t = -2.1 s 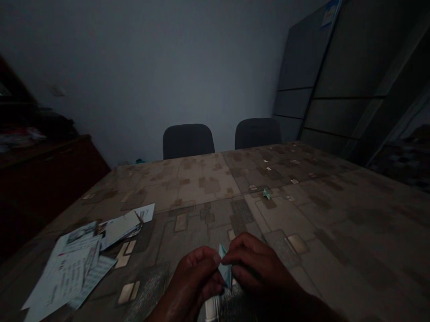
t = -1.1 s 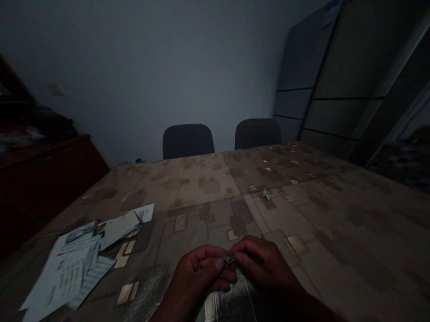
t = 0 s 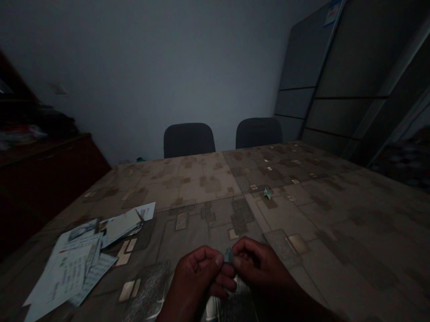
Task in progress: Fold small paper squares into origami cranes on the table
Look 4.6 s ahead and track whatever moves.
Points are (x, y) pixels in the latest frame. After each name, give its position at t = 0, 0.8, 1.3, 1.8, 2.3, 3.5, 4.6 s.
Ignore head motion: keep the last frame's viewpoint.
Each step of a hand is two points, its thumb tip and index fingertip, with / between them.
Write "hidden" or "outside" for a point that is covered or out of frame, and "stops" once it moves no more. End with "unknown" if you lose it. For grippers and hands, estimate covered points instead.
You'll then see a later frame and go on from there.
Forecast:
light blue folded origami paper: (228, 257) (230, 258) (230, 256) (227, 257) (227, 257) (234, 273) (227, 257)
left hand: (227, 253)/(222, 265) (231, 258)/(226, 269) (233, 267)/(225, 268) (226, 259)/(220, 251) (222, 256)/(221, 258) (230, 266)/(229, 268) (224, 259)/(221, 255)
right hand: (230, 265)/(234, 263) (232, 251)/(236, 260) (233, 259)/(237, 261) (233, 258)/(239, 257) (231, 260)/(235, 260) (225, 285)/(221, 240) (230, 274)/(225, 257)

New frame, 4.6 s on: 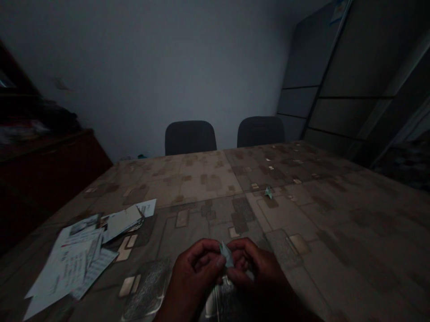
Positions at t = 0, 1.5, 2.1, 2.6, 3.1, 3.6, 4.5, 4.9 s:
left hand: (225, 258)/(221, 253) (228, 263)/(223, 265) (229, 261)/(225, 261) (232, 267)/(228, 260) (228, 263)/(225, 260) (228, 259)/(224, 260) (226, 257)/(218, 254) (228, 260)/(221, 255)
right hand: (230, 273)/(225, 255) (229, 263)/(231, 270) (231, 258)/(237, 264) (233, 260)/(240, 255) (234, 264)/(235, 262) (233, 264)/(234, 262) (232, 260)/(236, 260) (231, 262)/(235, 255)

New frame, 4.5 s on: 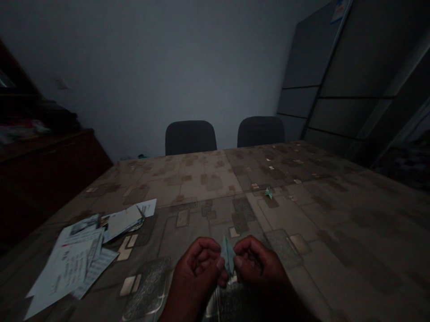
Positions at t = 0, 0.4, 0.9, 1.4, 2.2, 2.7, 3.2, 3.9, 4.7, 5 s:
light blue folded origami paper: (228, 256) (229, 258) (230, 259) (227, 263) (228, 266) (229, 263) (227, 260) stops
left hand: (227, 257)/(218, 254) (229, 260)/(221, 255) (228, 264)/(229, 258) (226, 257)/(221, 262) (227, 255)/(223, 262) (220, 251)/(223, 249) (225, 257)/(222, 257) (221, 252)/(224, 256) (227, 257)/(218, 267) (227, 257)/(219, 266)
right hand: (232, 260)/(236, 260) (232, 262)/(235, 255) (231, 259)/(236, 255) (231, 263)/(234, 260) (231, 259)/(235, 259) (232, 256)/(236, 256) (231, 257)/(234, 253) (231, 258)/(239, 263) (224, 279)/(232, 257) (226, 274)/(230, 257)

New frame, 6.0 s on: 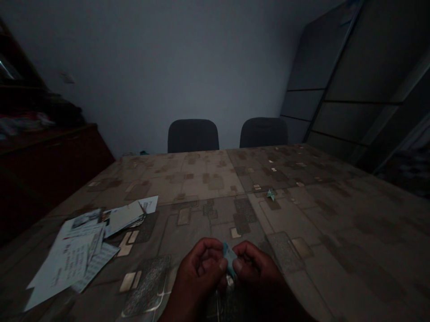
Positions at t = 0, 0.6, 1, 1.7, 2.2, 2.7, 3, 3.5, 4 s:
light blue folded origami paper: (230, 259) (225, 252) (228, 254) (227, 258) (227, 265) (232, 268) (229, 267) (229, 266) (229, 262)
left hand: (229, 259)/(223, 257) (226, 254)/(219, 261) (228, 255)/(224, 253) (225, 254)/(225, 259) (227, 265)/(228, 270) (225, 274)/(227, 274) (227, 267)/(223, 262) (230, 268)/(221, 253) (227, 261)/(219, 248)
right hand: (231, 261)/(232, 266) (232, 260)/(231, 254) (235, 257)/(239, 260) (228, 262)/(238, 263) (237, 269)/(236, 263) (244, 267)/(236, 272) (242, 265)/(235, 261) (238, 272)/(235, 272) (240, 267)/(236, 267)

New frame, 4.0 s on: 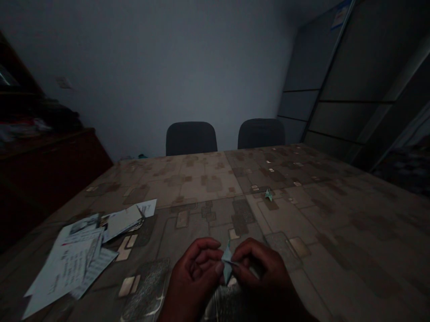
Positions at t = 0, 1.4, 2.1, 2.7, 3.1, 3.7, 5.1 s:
left hand: (225, 263)/(217, 250) (227, 263)/(220, 259) (224, 265)/(218, 266) (227, 271)/(219, 264) (227, 267)/(217, 256) (216, 264)/(223, 266) (223, 259)/(220, 254)
right hand: (238, 268)/(234, 268) (242, 266)/(233, 267) (238, 271)/(232, 277) (233, 273)/(232, 268) (238, 267)/(233, 270) (243, 261)/(235, 268) (231, 260)/(239, 260)

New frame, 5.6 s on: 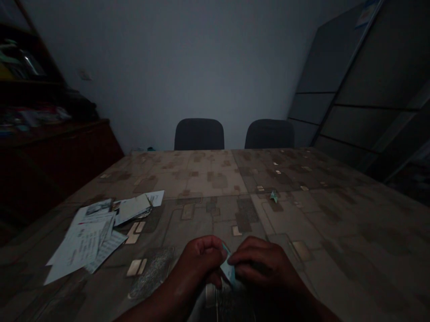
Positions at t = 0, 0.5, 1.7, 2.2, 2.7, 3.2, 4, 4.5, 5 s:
light blue folded origami paper: (228, 268) (226, 272) (224, 272) (228, 265) (232, 265) (231, 260) (233, 256) (231, 254) (229, 255)
left hand: (229, 252)/(226, 257) (229, 259)/(226, 256) (228, 267)/(228, 260) (230, 253)/(224, 242) (229, 273)/(227, 277) (229, 273)/(226, 278) (237, 252)/(224, 265) (237, 250)/(223, 262) (232, 252)/(217, 259)
right hand: (237, 265)/(228, 266) (232, 274)/(226, 278) (231, 288)/(223, 290) (234, 268)/(231, 272) (240, 271)/(237, 273) (237, 271)/(237, 273) (237, 258)/(243, 260) (231, 256)/(240, 258) (228, 255)/(239, 252)

